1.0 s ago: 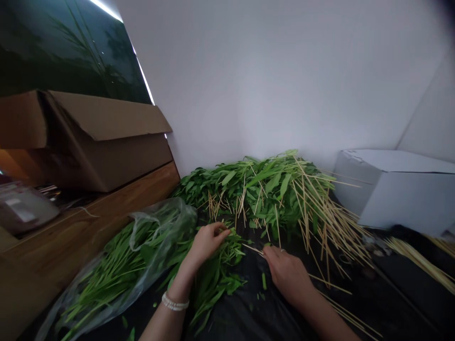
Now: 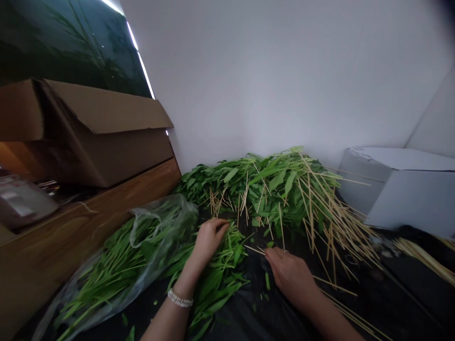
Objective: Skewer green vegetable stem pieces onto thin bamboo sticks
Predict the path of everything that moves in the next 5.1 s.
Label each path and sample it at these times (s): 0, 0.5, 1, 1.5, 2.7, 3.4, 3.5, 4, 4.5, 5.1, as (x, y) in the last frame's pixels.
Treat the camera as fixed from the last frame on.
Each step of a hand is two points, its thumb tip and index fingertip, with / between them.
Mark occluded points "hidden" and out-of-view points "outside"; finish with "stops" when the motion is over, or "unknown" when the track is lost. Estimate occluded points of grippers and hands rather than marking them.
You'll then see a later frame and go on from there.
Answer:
thin bamboo skewer: (263, 253) (268, 245) (264, 243) (264, 243) (264, 248) (264, 250) (264, 250) (261, 252) (285, 240) (271, 245)
leafy green vegetable stem: hidden (196, 207) (230, 239) (230, 240) (235, 244) (237, 246) (237, 246) (247, 261) (264, 272) (266, 288)
left hand: (227, 224)/(229, 224) (202, 210)/(201, 207) (244, 226)/(248, 227) (244, 227)/(248, 228) (247, 235)/(245, 235) (248, 238)/(246, 238) (249, 238)/(246, 238) (260, 250)/(258, 251) (229, 220)/(231, 222) (224, 236)/(226, 230)
right hand: (271, 257)/(268, 261) (275, 251)/(270, 251) (277, 253)/(266, 240) (277, 252)/(266, 240) (275, 258)/(264, 247) (274, 261)/(262, 248) (274, 261)/(262, 249) (269, 261)/(259, 251) (292, 246)/(282, 243) (281, 254)/(271, 250)

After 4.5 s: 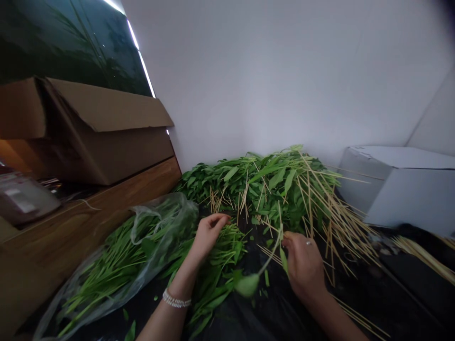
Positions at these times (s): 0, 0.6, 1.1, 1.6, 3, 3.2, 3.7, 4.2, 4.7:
thin bamboo skewer: (284, 237) (270, 241) (269, 243) (268, 243) (263, 241) (263, 241) (262, 243) (261, 245) (260, 246)
leafy green vegetable stem: (263, 268) (264, 283) (257, 282) (255, 278) (246, 273) (246, 273) (244, 274) stops
leafy green vegetable stem: hidden hidden hidden (223, 217) (232, 236) (232, 236) (232, 236) (234, 242) (234, 243)
left hand: (228, 217)/(231, 219) (224, 233)/(225, 228) (224, 228)/(224, 228) (225, 219)/(225, 221) (243, 228)/(245, 226) (243, 228)/(244, 226) (242, 227)/(243, 226) (243, 232)/(243, 233) (245, 236)/(243, 237)
right hand: (290, 243)/(281, 239) (280, 250)/(269, 246) (278, 251)/(267, 246) (277, 251)/(267, 247) (273, 250)/(263, 241) (272, 251)/(262, 242) (271, 253)/(261, 243) (273, 256)/(260, 245) (271, 257)/(258, 247)

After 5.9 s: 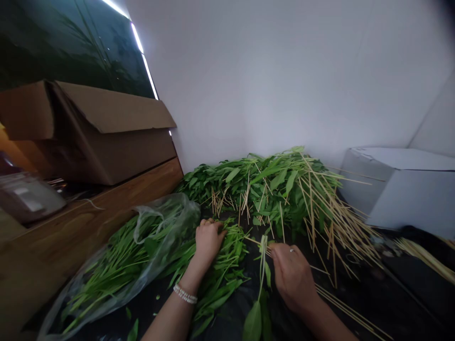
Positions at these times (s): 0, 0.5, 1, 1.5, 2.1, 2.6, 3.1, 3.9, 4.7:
leafy green vegetable stem: (260, 289) (257, 289) (252, 283) (250, 280) (248, 281) stops
leafy green vegetable stem: (262, 280) (260, 282) (256, 279) (253, 278) (253, 279) stops
leafy green vegetable stem: hidden hidden (228, 220) (232, 236) (236, 240) (236, 240) (236, 241) (239, 246) (239, 248)
left hand: (224, 231)/(223, 229) (225, 232)/(226, 229) (231, 220)/(231, 215) (243, 229)/(242, 224) (243, 229)/(245, 226) (243, 226)/(245, 224) (243, 229)/(244, 229) (246, 232)/(246, 239) (247, 235)/(247, 242)
right hand: (277, 255)/(267, 251) (275, 255)/(265, 252) (274, 254)/(264, 246) (274, 254)/(263, 243) (271, 255)/(262, 246) stops

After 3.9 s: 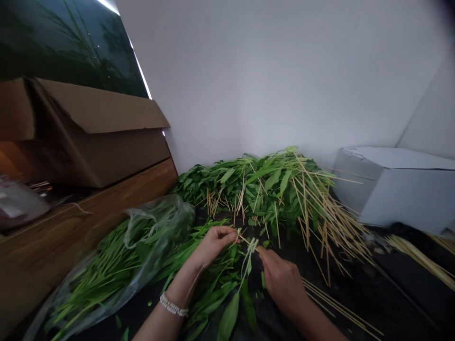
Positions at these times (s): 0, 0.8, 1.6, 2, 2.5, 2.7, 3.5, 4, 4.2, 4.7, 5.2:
thin bamboo skewer: (257, 249) (256, 250) (256, 251) (256, 253) (270, 245) (268, 246) (263, 246) (258, 244) stops
leafy green vegetable stem: (240, 285) (240, 287) (239, 288) (238, 290) (265, 287) (258, 289) (249, 287) (244, 284) stops
leafy green vegetable stem: (233, 248) (233, 251) (236, 255) (239, 259) hidden hidden hidden hidden hidden hidden hidden
leafy green vegetable stem: hidden hidden hidden hidden hidden hidden (219, 221) (227, 237) (228, 238) (229, 240) (231, 241)
left hand: (240, 234)/(241, 241) (241, 237)/(241, 244) (245, 242)/(245, 249) (248, 245)/(247, 252) (218, 218)/(221, 219) (217, 228)/(220, 227) (221, 221)/(224, 220) (235, 226)/(237, 222) (237, 228)/(238, 225) (238, 230)/(239, 227) (241, 233)/(239, 231)
right hand: (266, 259)/(256, 249) (266, 260)/(255, 250) (265, 260)/(254, 252) (263, 260)/(252, 253) (276, 253)/(268, 252) (273, 252)/(266, 252) (269, 254)/(261, 249) (269, 255)/(258, 241) (269, 254)/(258, 241) (270, 255)/(258, 243) (267, 256)/(256, 245)

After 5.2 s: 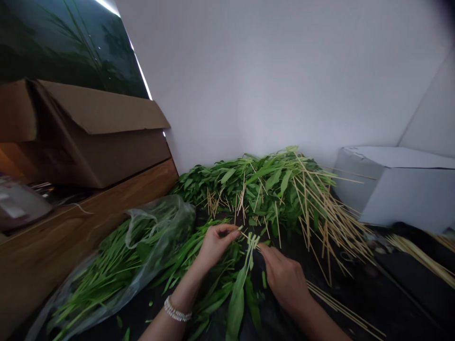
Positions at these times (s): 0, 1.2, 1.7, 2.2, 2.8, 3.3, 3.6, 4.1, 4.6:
thin bamboo skewer: (258, 246) (262, 236) (286, 226) (274, 238) (270, 237) (256, 247) stops
leafy green vegetable stem: (242, 284) (218, 254) (251, 232) (238, 254) (232, 255) (234, 262) stops
leafy green vegetable stem: hidden hidden hidden hidden (213, 214) (214, 214) (213, 199) (220, 231) (219, 232)
left hand: (241, 233)/(240, 231) (235, 232)/(230, 219) unknown
right hand: (268, 256)/(257, 245) (273, 248)/(265, 244) (286, 241)/(279, 238) (278, 246)/(274, 241) (275, 247)/(268, 239) (263, 256)/(254, 249) (266, 254)/(256, 248) (272, 256)/(259, 246) (269, 258)/(257, 246)

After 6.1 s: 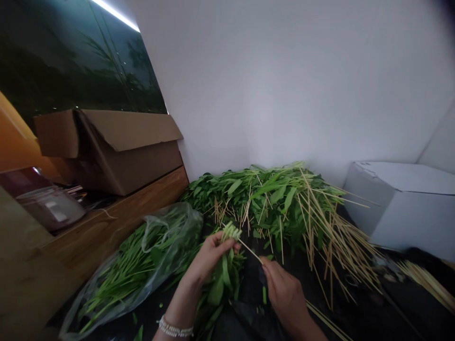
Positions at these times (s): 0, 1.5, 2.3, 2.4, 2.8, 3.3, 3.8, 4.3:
thin bamboo skewer: (258, 258) (243, 236) hidden hidden hidden hidden hidden hidden
left hand: (237, 241)/(238, 242) (249, 239)/(248, 244) (262, 185)/(259, 182) (262, 186)/(260, 184) (240, 209)/(242, 208) (238, 261)/(240, 255) (235, 242)/(236, 242) (236, 234)/(237, 229)
right hand: (268, 271)/(259, 260) (265, 271)/(258, 257) (263, 272)/(255, 254) (263, 271)/(255, 254) (281, 258)/(274, 257) (288, 278)/(286, 280) (289, 273)/(284, 276) (289, 270)/(282, 270)

